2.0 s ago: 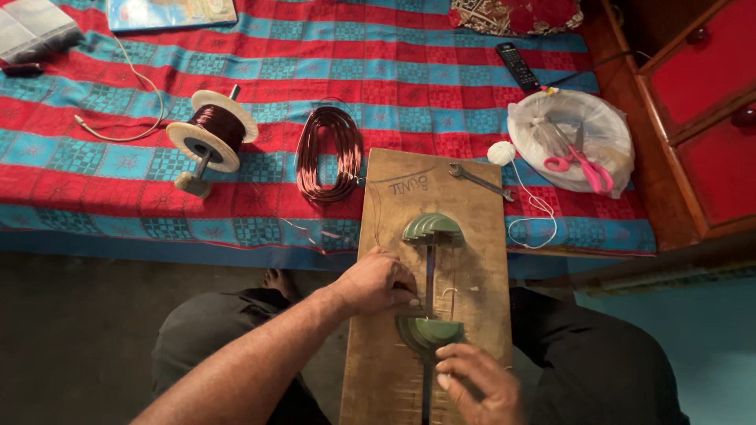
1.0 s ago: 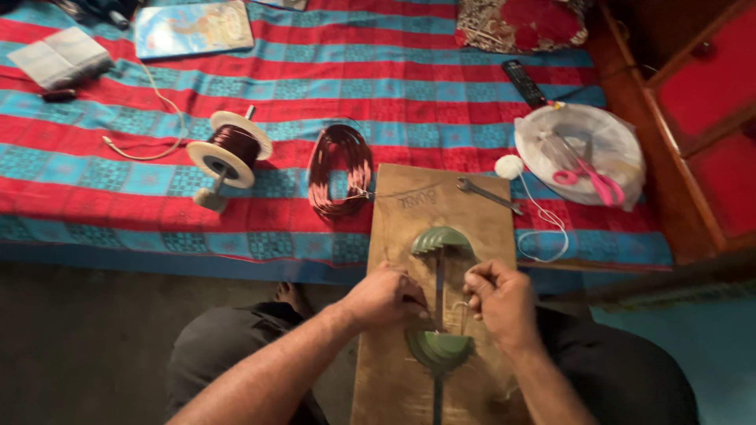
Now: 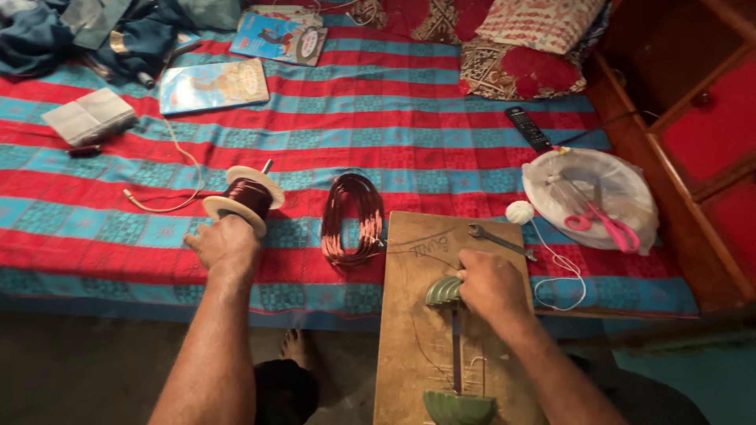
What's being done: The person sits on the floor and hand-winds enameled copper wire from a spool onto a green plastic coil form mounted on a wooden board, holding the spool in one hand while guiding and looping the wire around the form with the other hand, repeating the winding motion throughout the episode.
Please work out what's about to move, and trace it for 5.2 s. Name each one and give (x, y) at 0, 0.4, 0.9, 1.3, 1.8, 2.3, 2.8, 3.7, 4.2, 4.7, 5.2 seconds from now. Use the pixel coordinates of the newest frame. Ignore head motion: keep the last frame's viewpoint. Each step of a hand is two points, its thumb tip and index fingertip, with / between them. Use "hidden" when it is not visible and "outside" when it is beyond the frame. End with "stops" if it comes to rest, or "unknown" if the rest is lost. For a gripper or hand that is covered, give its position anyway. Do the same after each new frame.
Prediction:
white spool of copper wire on a metal spindle: (246, 199) (237, 196) (312, 256) (347, 273) (387, 274) (333, 237) (353, 264) (353, 267) (346, 248) (368, 275) (354, 246)
left hand: (242, 229)/(232, 230) (254, 222)/(224, 233) (312, 291)/(284, 288) (341, 306)/(317, 298) (379, 302)/(363, 297) (340, 260)/(313, 266) (348, 295)/(330, 290) (340, 297)/(322, 283) (352, 272)/(326, 245) (348, 295)/(345, 261) (358, 277)/(332, 257)
right hand: (459, 272)/(469, 271) (455, 274)/(460, 269) (426, 308)/(425, 307) outside (533, 345)/(547, 357) (450, 272)/(451, 270) outside (445, 424)/(442, 415) (484, 280)/(496, 291) outside (462, 266)/(475, 266)

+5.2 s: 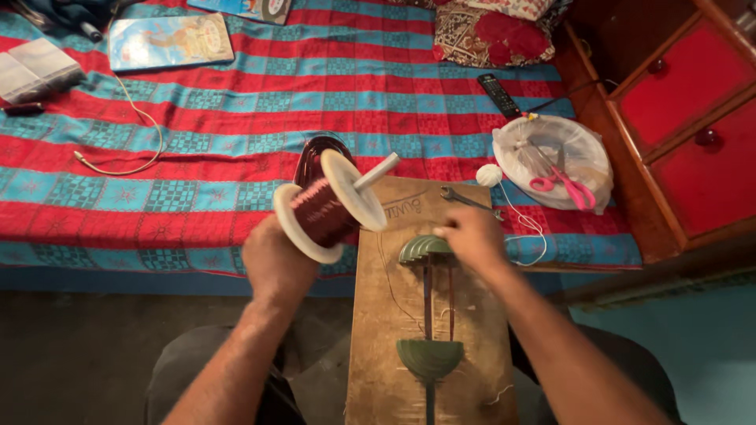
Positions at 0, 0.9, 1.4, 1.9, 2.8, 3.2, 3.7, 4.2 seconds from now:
white spool of copper wire on a metal spindle: (327, 209) (334, 214) (299, 203) (298, 200) (324, 203) (313, 221) (293, 194) (325, 228)
left hand: (332, 239)/(306, 220) (331, 247)/(309, 239) (304, 226)/(278, 217) (294, 226)/(272, 220) (328, 231)/(300, 228) (307, 243)/(288, 236) (296, 217)/(268, 221) (319, 254)/(296, 237)
right hand: (434, 230)/(447, 230) (454, 236)/(463, 252) (399, 341)/(403, 337) (403, 405)/(411, 396) (432, 231)/(445, 231) (420, 380)/(420, 378) (453, 238)/(463, 247) (420, 408)/(423, 405)

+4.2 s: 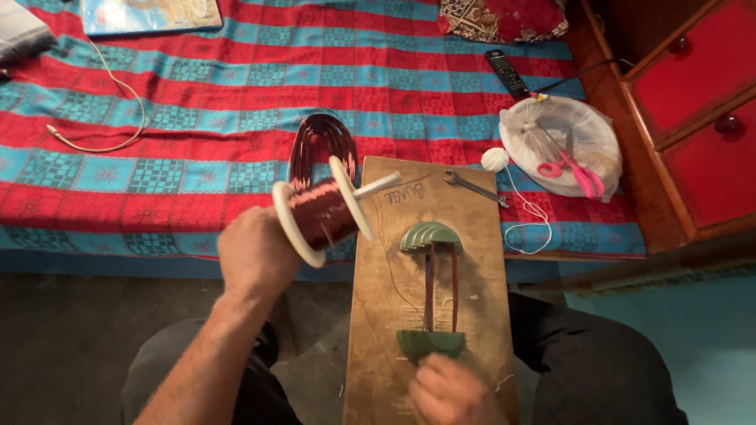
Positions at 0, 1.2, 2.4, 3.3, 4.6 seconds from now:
white spool of copper wire on a metal spindle: (323, 213) (325, 199) (311, 189) (297, 187) (320, 204)
left hand: (316, 239)/(292, 221) (321, 229)/(300, 218) (312, 217)/(286, 209) (307, 212)/(280, 198) (320, 230)/(300, 214)
right hand: (417, 394)/(420, 391) (492, 313)/(495, 315) (439, 218)/(453, 219) (495, 307)/(502, 319) (463, 371)/(477, 370)

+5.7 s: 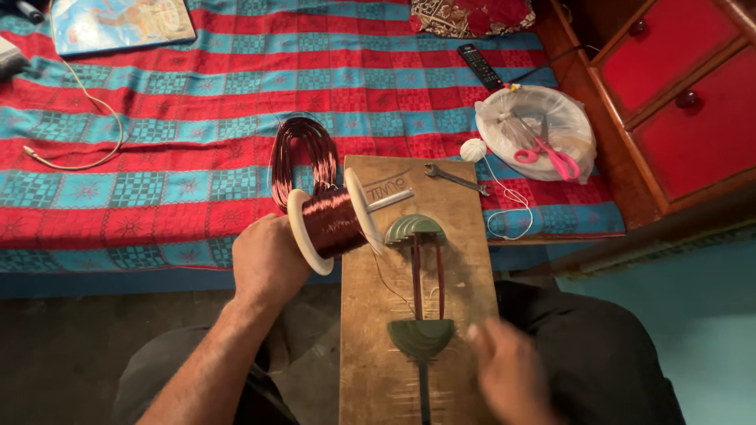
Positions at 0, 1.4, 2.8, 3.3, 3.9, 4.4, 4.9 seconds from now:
white spool of copper wire on a metal spindle: (335, 223) (310, 201) (273, 185) (308, 202) (260, 181) (289, 192) (263, 176)
left hand: (322, 249)/(303, 236) (305, 230)/(284, 218) (276, 216)/(249, 207) (301, 231)/(282, 220) (263, 208)/(234, 212) (294, 225)/(264, 218) (274, 204)/(240, 206)
right hand: (471, 328)/(482, 334) (471, 279)/(478, 288) (393, 289)/(386, 284) (476, 296)/(477, 300) (386, 388)/(389, 382) (494, 314)/(493, 326) (402, 241)/(403, 244)

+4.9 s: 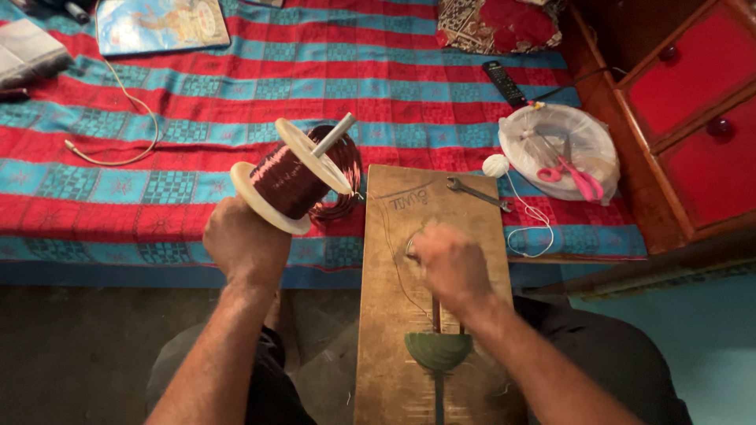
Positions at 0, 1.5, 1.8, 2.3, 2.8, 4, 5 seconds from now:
white spool of copper wire on a metal spindle: (289, 181) (321, 196) (295, 185) (340, 212) (292, 183) (337, 218) (339, 220)
left hand: (298, 208)/(265, 209) (317, 224)/(294, 218) (298, 209)/(271, 206) (329, 244)/(310, 233) (300, 208)/(268, 205) (325, 242)/(309, 212) (322, 242)/(309, 228)
right hand: (421, 252)/(422, 255) (489, 313)/(500, 324) (417, 227)/(423, 226) (460, 377)/(470, 370) (416, 256)/(415, 259) (423, 399)/(431, 385) (419, 387)/(424, 377)

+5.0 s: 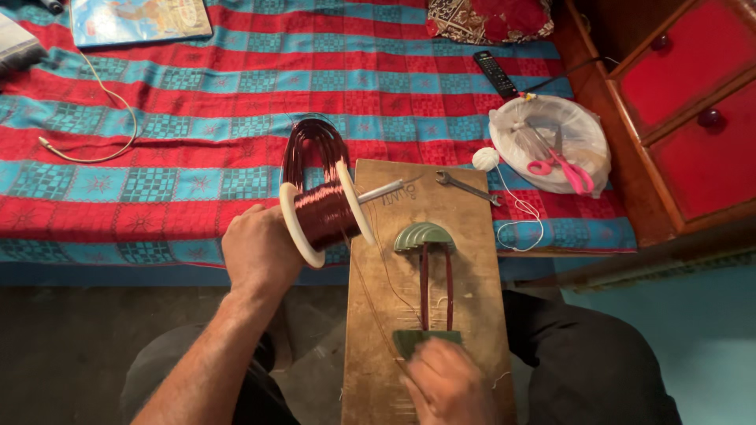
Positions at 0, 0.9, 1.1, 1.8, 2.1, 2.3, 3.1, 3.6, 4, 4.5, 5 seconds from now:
white spool of copper wire on a metal spindle: (326, 216) (305, 204) (320, 207) (315, 211) (311, 197) (300, 187) (305, 192) (272, 180) (312, 201) (274, 183) (306, 196)
left hand: (309, 239)/(295, 225) (297, 234)/(276, 211) (308, 232)/(288, 222) (301, 238)/(283, 217) (304, 229)/(282, 219) (300, 214)/(276, 212) (305, 226)/(281, 219) (280, 209)/(251, 207) (306, 232)/(286, 222) (280, 209)/(250, 200) (302, 225)/(278, 215)
right hand: (408, 383)/(414, 373) (404, 364)/(406, 356) (430, 378)/(438, 374) (407, 348)/(406, 345) (474, 345)/(484, 346) (463, 245)/(468, 256) (467, 342)/(481, 351) (403, 277)/(401, 278) (472, 340)/(485, 333) (398, 283)/(394, 281) (486, 312)/(490, 319)

